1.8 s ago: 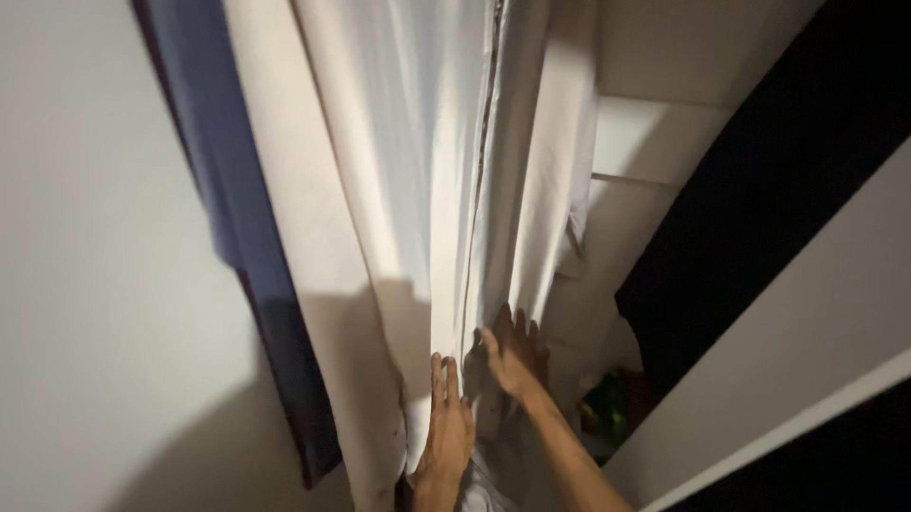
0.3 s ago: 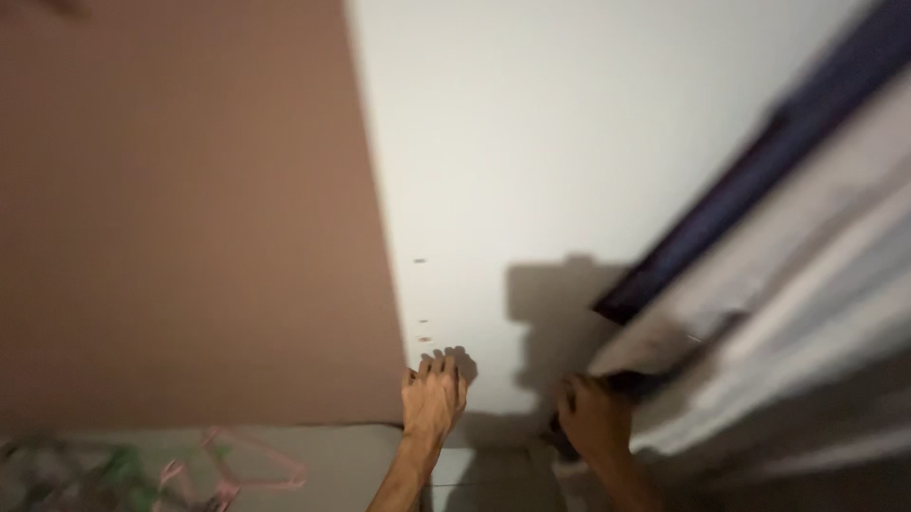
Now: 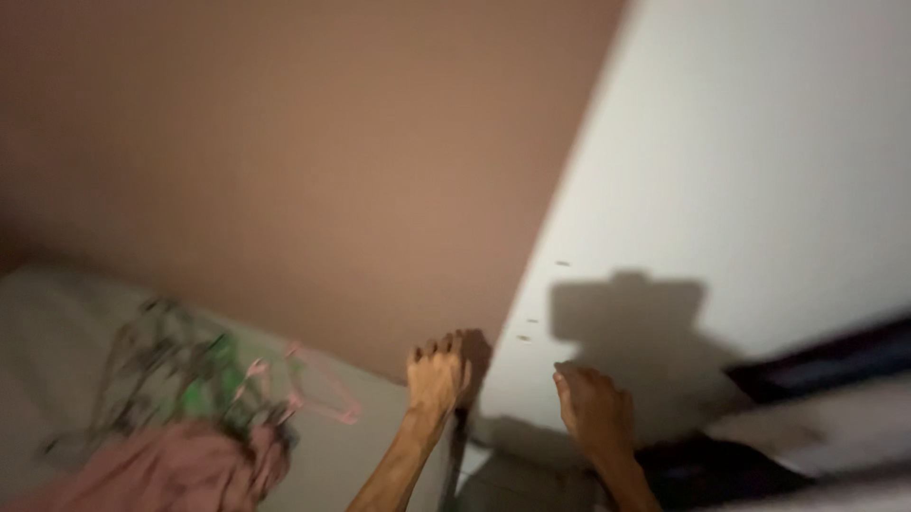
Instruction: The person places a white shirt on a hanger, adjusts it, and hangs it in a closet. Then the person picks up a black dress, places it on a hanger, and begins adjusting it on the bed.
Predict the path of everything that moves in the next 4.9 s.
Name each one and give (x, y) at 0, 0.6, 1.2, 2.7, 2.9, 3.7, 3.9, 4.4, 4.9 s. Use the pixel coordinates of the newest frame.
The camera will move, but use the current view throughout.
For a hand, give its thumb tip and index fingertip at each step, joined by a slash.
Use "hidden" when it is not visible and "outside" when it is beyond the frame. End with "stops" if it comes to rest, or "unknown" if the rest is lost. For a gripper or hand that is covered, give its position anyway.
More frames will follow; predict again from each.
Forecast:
left hand: (465, 363)/(454, 335) (295, 403)/(288, 405) outside outside outside outside outside outside outside
right hand: (559, 379)/(564, 373) (379, 354)/(387, 345) (178, 489)/(195, 470) outside outside outside outside outside outside

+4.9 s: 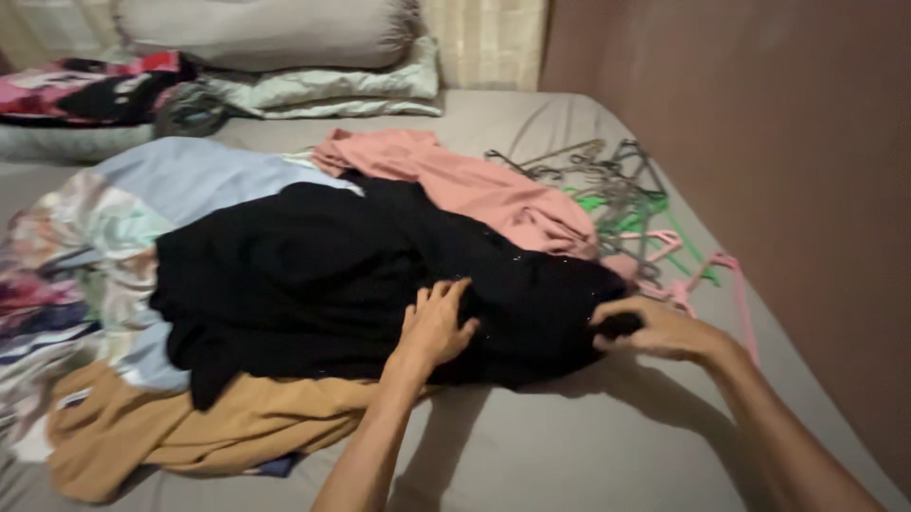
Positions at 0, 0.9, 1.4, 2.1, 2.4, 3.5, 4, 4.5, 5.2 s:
black dress: (384, 284) (366, 282) (371, 276) (361, 273) (387, 299) (410, 304) (406, 300) (411, 298) (405, 307)
left hand: (474, 325)/(464, 278) (513, 337)/(514, 282) (466, 324)/(451, 313) (502, 293)/(494, 279) (600, 459)/(618, 396) (464, 321)/(466, 320) (523, 399)/(497, 335) (476, 276)/(478, 295) (572, 353)/(566, 337)
right hand: (604, 350)/(594, 328) (532, 361)/(537, 320) (553, 321)/(559, 293) (538, 326)/(515, 286) (549, 360)/(527, 334) (665, 322)/(650, 308) (619, 369)/(608, 332) (644, 300)/(638, 295) (611, 282)/(609, 268)

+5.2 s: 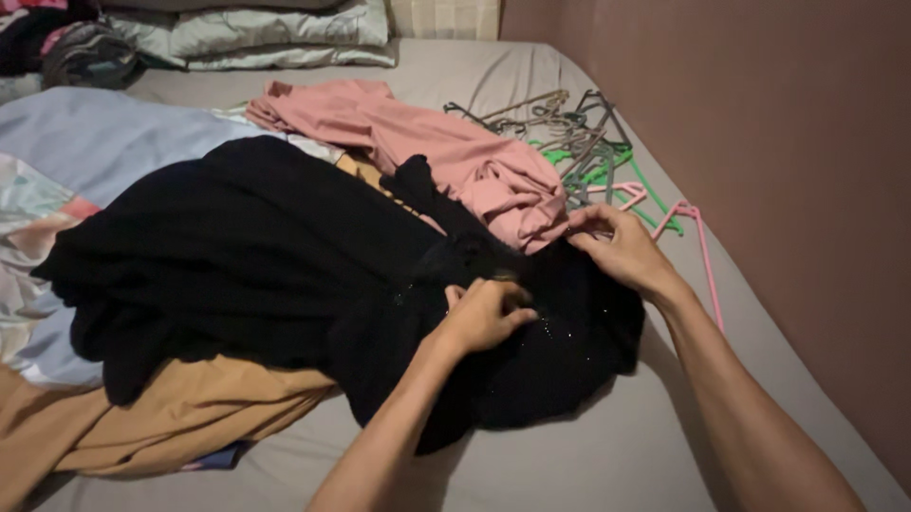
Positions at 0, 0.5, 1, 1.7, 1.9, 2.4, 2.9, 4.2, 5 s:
black dress: (349, 277) (340, 261) (336, 262) (352, 268) (353, 269) (332, 267) (321, 264) (335, 263) (323, 279)
left hand: (532, 316)/(525, 300) (495, 257)/(505, 261) (495, 251)/(507, 259) (500, 241)/(514, 260) (503, 245)/(513, 264) (462, 192)/(459, 197) (401, 179)/(397, 185) (413, 320)/(407, 290) (502, 256)/(495, 228)
right hand: (569, 240)/(568, 226) (527, 265)/(527, 246) (518, 266)/(519, 247) (516, 258)/(517, 248) (514, 263)/(518, 252) (519, 246)/(510, 239) (515, 325)/(518, 316) (522, 299)/(528, 279) (524, 235)/(525, 220)

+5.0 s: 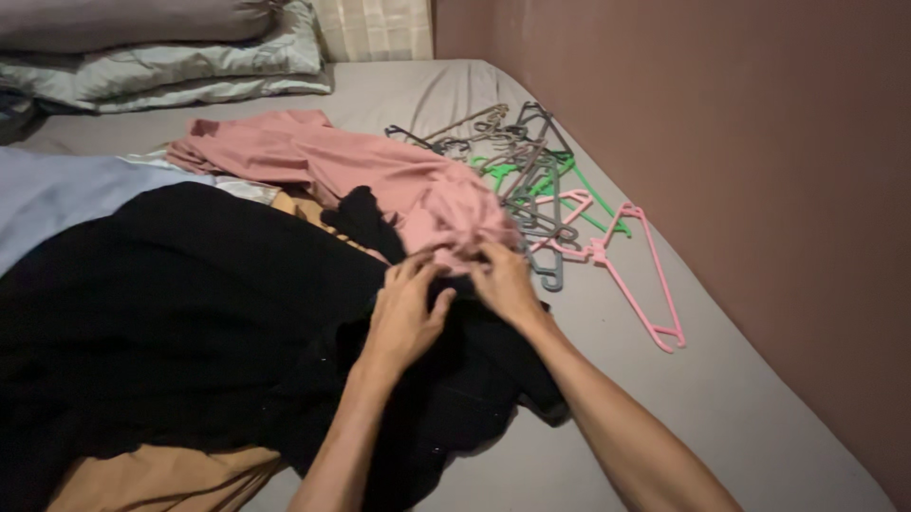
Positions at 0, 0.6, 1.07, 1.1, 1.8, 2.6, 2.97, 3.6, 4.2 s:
grey plastic hanger: (524, 216) (524, 216) (537, 204) (541, 204) (534, 212) (566, 202) (538, 191) (407, 199) (388, 178)
dusty pink garment: (384, 178) (366, 170) (353, 168) stops
left hand: (450, 291)/(439, 263) (442, 279)/(430, 254) (525, 221)/(525, 204) (530, 221)/(530, 204) (533, 248)/(518, 224) (505, 206)/(488, 207) (478, 188)/(488, 193) (336, 220)/(351, 221) (379, 187)/(389, 197)
right hand: (473, 264)/(472, 250) (466, 279)/(462, 269) (544, 235)/(539, 224) (548, 231)/(543, 220) (551, 225)/(552, 223) (618, 235)/(608, 238) (596, 238)/(594, 237) (492, 228)/(494, 227) (440, 225)/(436, 185)

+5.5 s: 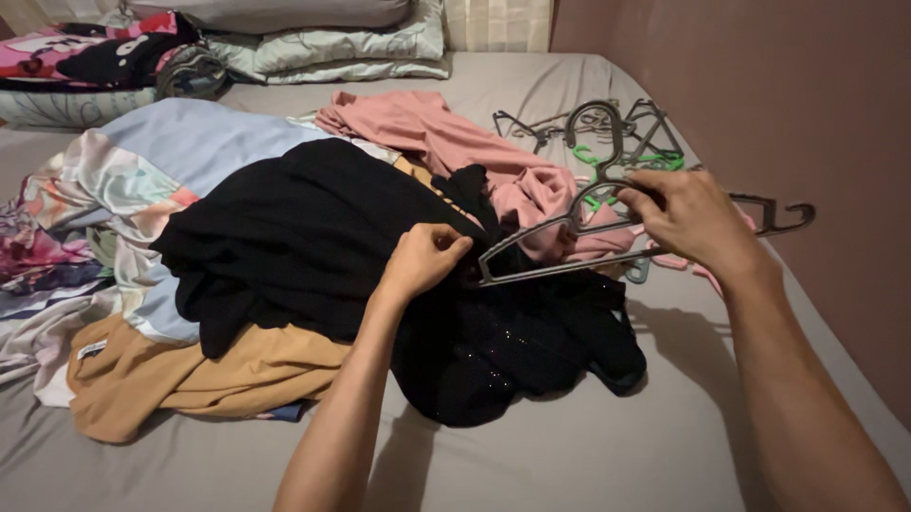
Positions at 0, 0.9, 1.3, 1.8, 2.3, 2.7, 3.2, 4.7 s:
black dress: (377, 270) (375, 262) (371, 264) (364, 260) (366, 261) (368, 262) (361, 260) (353, 257)
grey plastic hanger: (626, 225) (534, 243) (521, 244) (498, 233) (496, 232) (504, 245) (471, 271) (468, 263)
left hand: (468, 241)/(460, 239) (489, 211)/(487, 215) (497, 225)/(485, 211) (457, 201)/(463, 201) (462, 203)/(464, 195) (478, 217)/(468, 206) (452, 250)/(439, 248) (508, 274)/(503, 283)
right hand: (626, 195)/(626, 179) (525, 235)/(526, 222) (532, 237)/(532, 212) (559, 269)/(568, 250) (609, 219)/(612, 214) (636, 223)/(634, 205) (521, 243)/(513, 234) (534, 304)/(534, 276)

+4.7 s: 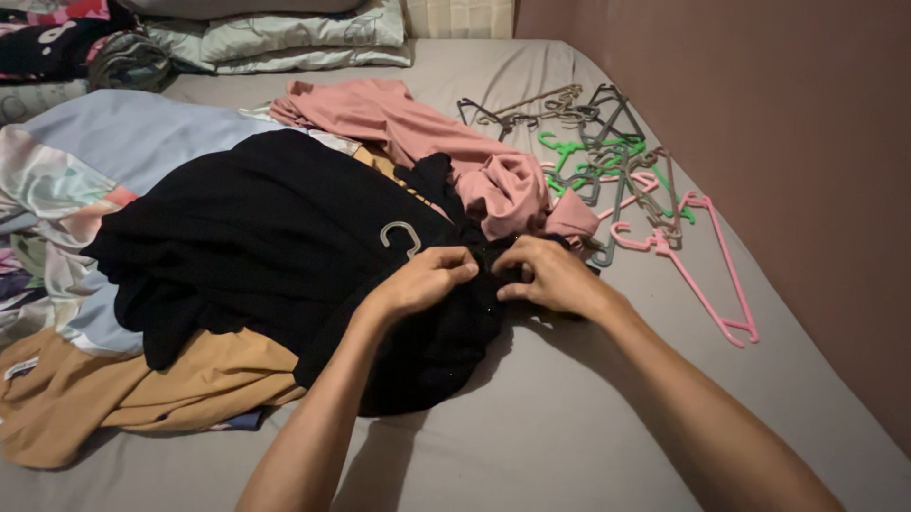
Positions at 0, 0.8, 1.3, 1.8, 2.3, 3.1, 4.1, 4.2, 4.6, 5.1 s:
left hand: (473, 268)/(469, 278) (508, 274)/(496, 271) (531, 278)/(523, 276) (542, 297)/(533, 296) (498, 262)/(511, 288) (518, 302)/(502, 288) (501, 287)/(492, 292) (500, 284)/(491, 289) (504, 277)/(492, 281) (497, 265)/(491, 267)
right hand: (501, 297)/(501, 269) (518, 287)/(513, 275) (542, 305)/(551, 296) (552, 314)/(551, 301) (557, 322)/(553, 317) (519, 291)/(518, 289) (573, 322)/(575, 317) (576, 325)/(579, 319) (515, 289)/(515, 277) (520, 292)/(533, 296)

